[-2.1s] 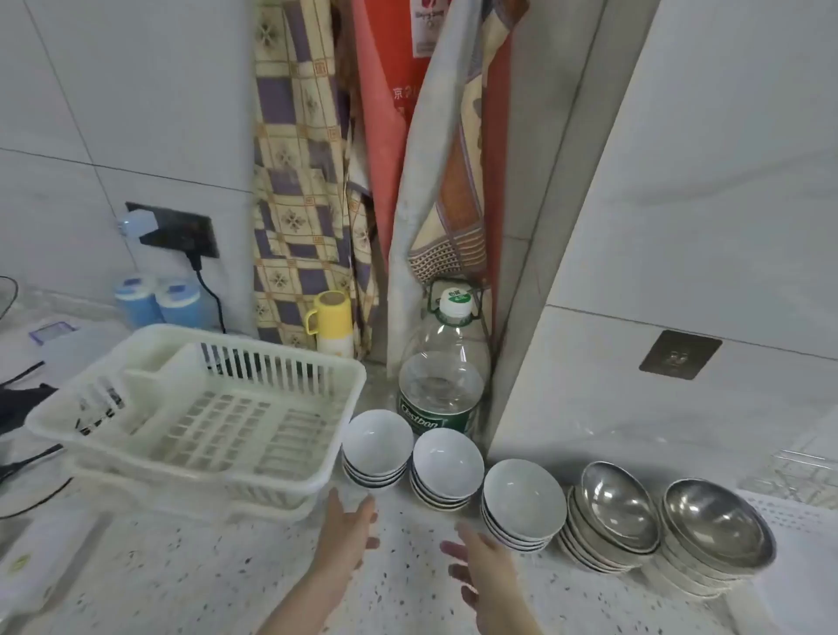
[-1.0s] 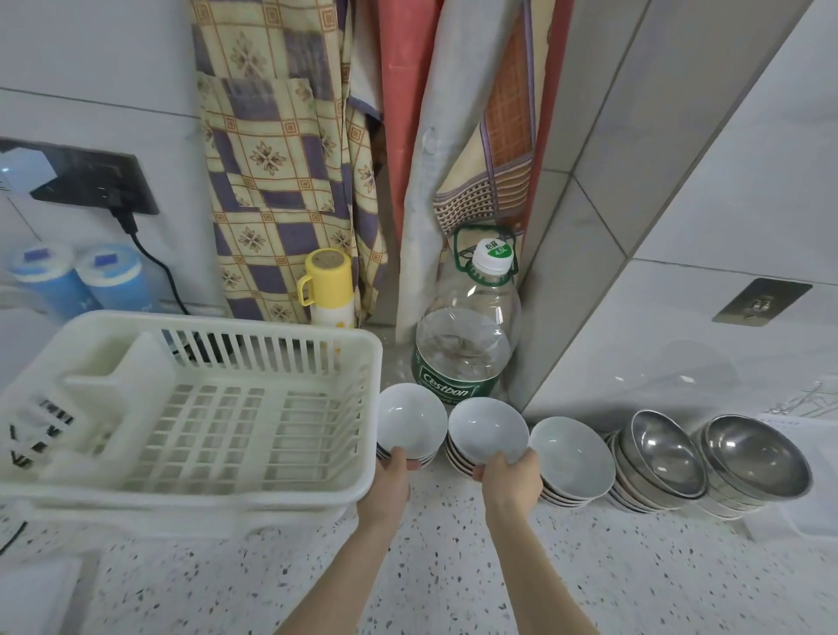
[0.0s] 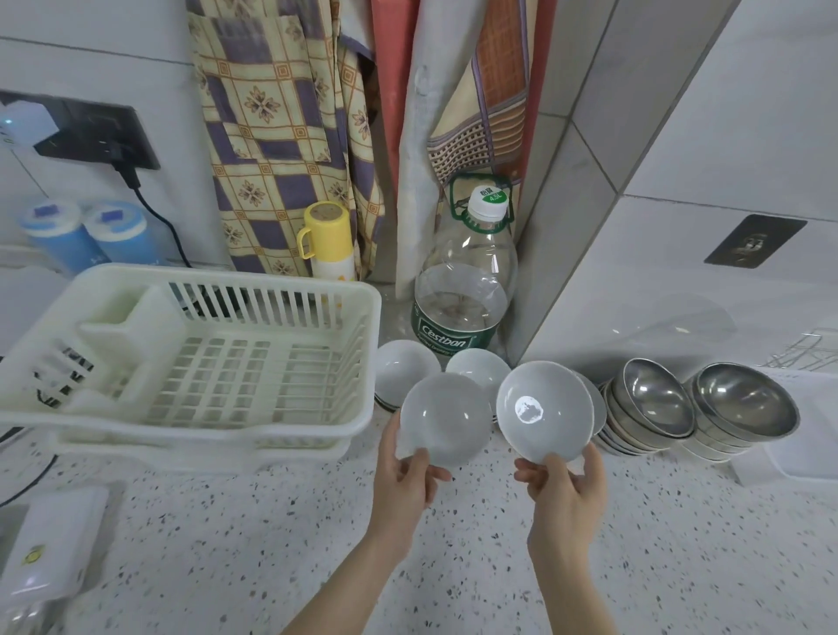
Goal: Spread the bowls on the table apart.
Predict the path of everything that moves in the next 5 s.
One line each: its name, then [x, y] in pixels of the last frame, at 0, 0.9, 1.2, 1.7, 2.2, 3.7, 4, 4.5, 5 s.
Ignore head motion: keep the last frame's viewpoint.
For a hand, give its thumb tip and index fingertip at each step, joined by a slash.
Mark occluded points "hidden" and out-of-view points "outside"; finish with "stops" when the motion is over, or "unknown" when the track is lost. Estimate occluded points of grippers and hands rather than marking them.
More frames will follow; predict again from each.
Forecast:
white ceramic bowl: [446, 419] [400, 460] stops
white ceramic bowl: [545, 411] [488, 472] [483, 464] [482, 465] [483, 466] [474, 465] stops
white ceramic bowl: [403, 371] [403, 371] [403, 371] [403, 371] [403, 371] [406, 370] [409, 370] [435, 382] [433, 503]
white ceramic bowl: [478, 371] [478, 371] [478, 371] [478, 371] [478, 371] [479, 378] [482, 374] [525, 386] [543, 483]
left hand: [423, 448]/[405, 407] [377, 494]/[368, 448] [377, 490]/[367, 444] [382, 489]/[363, 446] [386, 485]/[366, 453] [391, 391]/[394, 379] [396, 394]/[397, 379] [421, 410]/[412, 375] [415, 536]/[395, 482]
right hand: [548, 462]/[565, 426] [506, 512]/[525, 477] [500, 502]/[521, 470] [499, 502]/[517, 472] [502, 490]/[518, 472] [493, 409]/[492, 400] [498, 407]/[495, 390] [538, 433]/[535, 403] [558, 533]/[556, 485]

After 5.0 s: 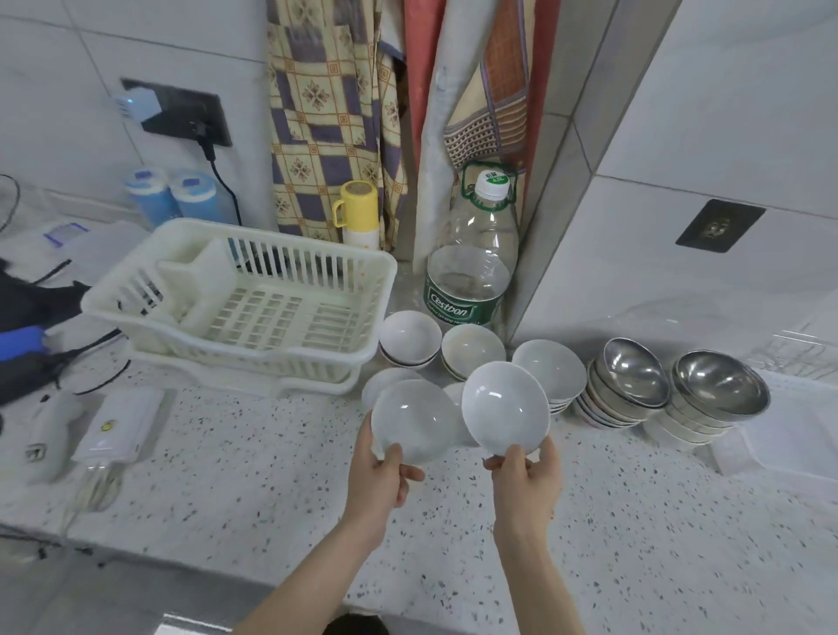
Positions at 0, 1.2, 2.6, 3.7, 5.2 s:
white ceramic bowl: [415, 422] [241, 407] stops
white ceramic bowl: [505, 408] [319, 426] stops
left hand: [397, 447]/[386, 402] [220, 431]/[222, 397] [228, 423]/[229, 400] [268, 415]/[270, 406] [395, 352]/[390, 328]
right hand: [515, 455]/[520, 419] [330, 462]/[342, 426] [328, 451]/[351, 430] [432, 444]/[422, 453] [483, 377]/[482, 375]

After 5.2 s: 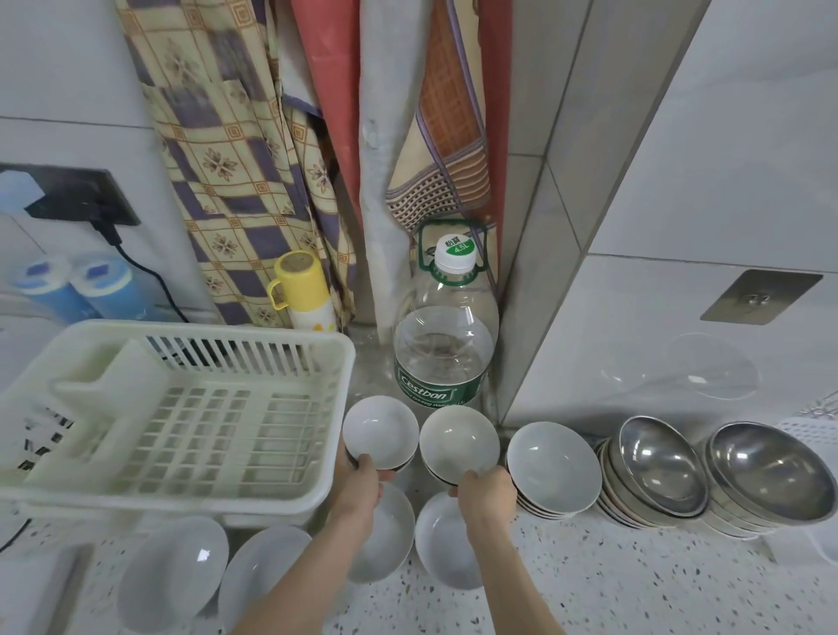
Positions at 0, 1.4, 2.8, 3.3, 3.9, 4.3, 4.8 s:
white ceramic bowl: [381, 432] [379, 564] outside outside outside outside outside
cream ceramic bowl: [460, 444] [497, 579] outside stops
left hand: [362, 461]/[355, 426] [354, 599]/[343, 538] outside/[309, 629] outside/[313, 625] outside outside outside
right hand: [474, 479]/[473, 479] outside/[527, 574] outside outside outside outside outside

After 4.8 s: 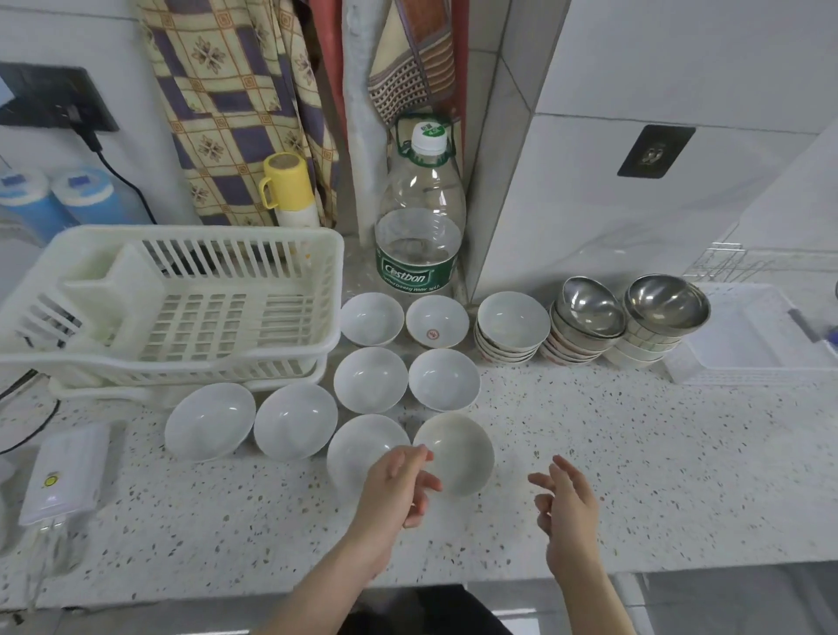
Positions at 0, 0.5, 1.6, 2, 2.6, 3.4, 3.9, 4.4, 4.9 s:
pale greenish-white bowl: [513, 321] [513, 321] [470, 317] [445, 334] [438, 350] [430, 391] [439, 400] [480, 426] [531, 473]
white ceramic bowl: hidden hidden [515, 326] [510, 327] [541, 346] [527, 406] [521, 398] stops
left hand: [426, 449]/[433, 457] [491, 333]/[458, 316] [446, 345]/[437, 312] [424, 360]/[414, 330] [422, 384]/[407, 351] [421, 426]/[401, 397] [428, 435]/[412, 402] [459, 456]/[450, 411] [498, 492]/[500, 444]
right hand: [551, 467]/[549, 454] [559, 374]/[549, 368] [525, 337]/[530, 356] [529, 351]/[527, 354] [568, 369]/[561, 343] [556, 425]/[543, 399] [548, 415]/[544, 396] [560, 406]/[553, 401] [569, 468]/[561, 479]

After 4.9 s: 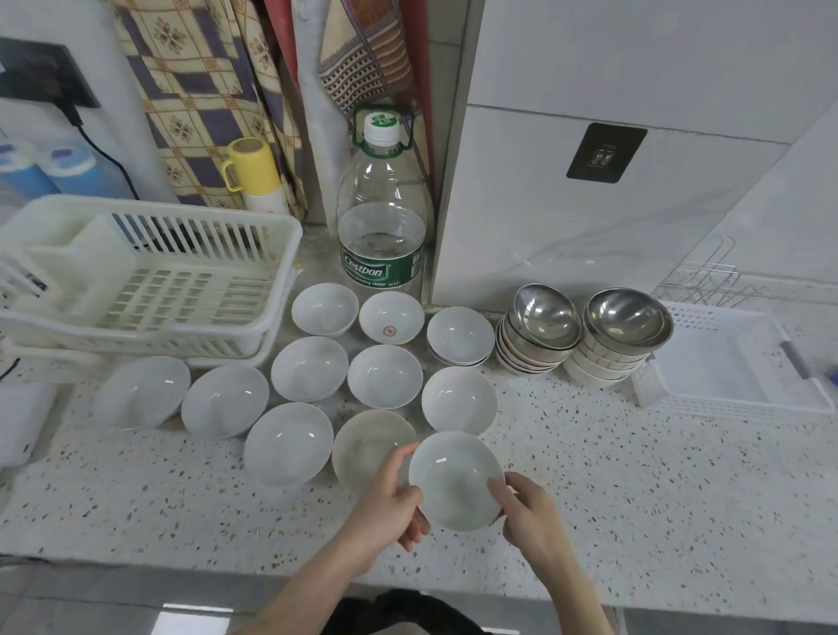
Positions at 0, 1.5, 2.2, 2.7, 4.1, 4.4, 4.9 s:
white bowl with red pattern: [460, 334] [460, 334] [460, 334] [461, 334] [432, 313] [421, 358] [452, 407]
stainless steel bowl: [545, 317] [545, 317] [545, 317] [544, 316] [568, 289] [558, 380] [588, 454]
left hand: [410, 495]/[423, 445] [432, 478]/[424, 422] [437, 332]/[419, 331] [428, 338]/[421, 336] [391, 334]/[396, 315] [380, 396]/[392, 396] [408, 436]/[424, 414]
right hand: [490, 479]/[481, 489] [496, 476]/[493, 478] [576, 334]/[576, 350] [566, 332]/[575, 362] [599, 319]/[586, 320] [587, 418]/[572, 417] [610, 501]/[594, 495]

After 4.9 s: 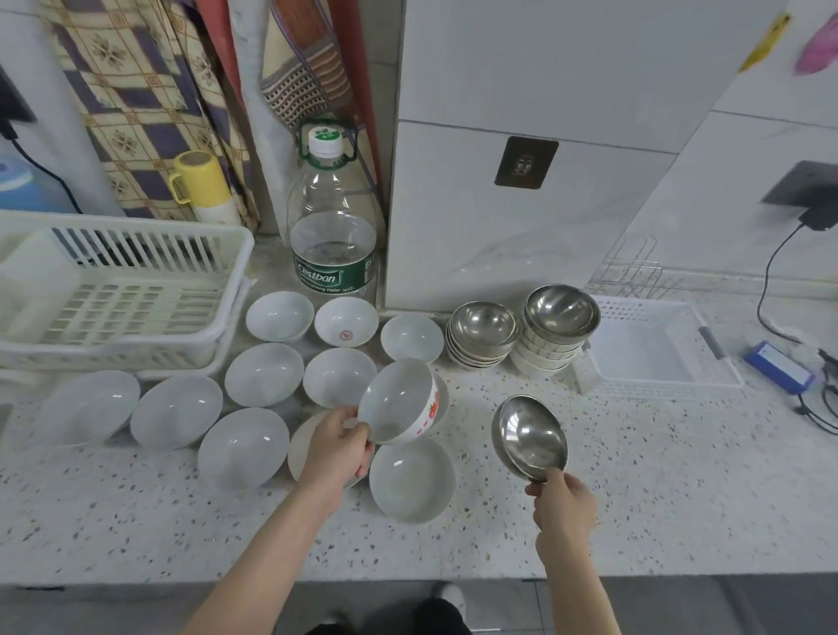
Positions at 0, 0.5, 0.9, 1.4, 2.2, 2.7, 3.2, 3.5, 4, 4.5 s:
white bowl with red pattern: [399, 401] [427, 387] [424, 396] [435, 411] [521, 480] [507, 478] [496, 477] stops
stainless steel bowl: [529, 437] [507, 408] [483, 400] stops
left hand: [359, 432]/[374, 409] [398, 425]/[409, 409] [396, 432]/[400, 415] [398, 444]/[404, 418] [494, 479]/[483, 454] [519, 507]/[478, 449] [497, 508]/[455, 445] [493, 474]/[454, 452] [471, 360]/[445, 360] [464, 331]/[451, 317]
right hand: [550, 479]/[537, 475] [535, 432]/[534, 420] [512, 423]/[509, 412] [511, 421]/[517, 415] [556, 493]/[541, 477] [537, 491]/[523, 472] [523, 491]/[512, 468] [531, 475]/[517, 466] [543, 412]/[532, 405] [532, 393]/[522, 384]

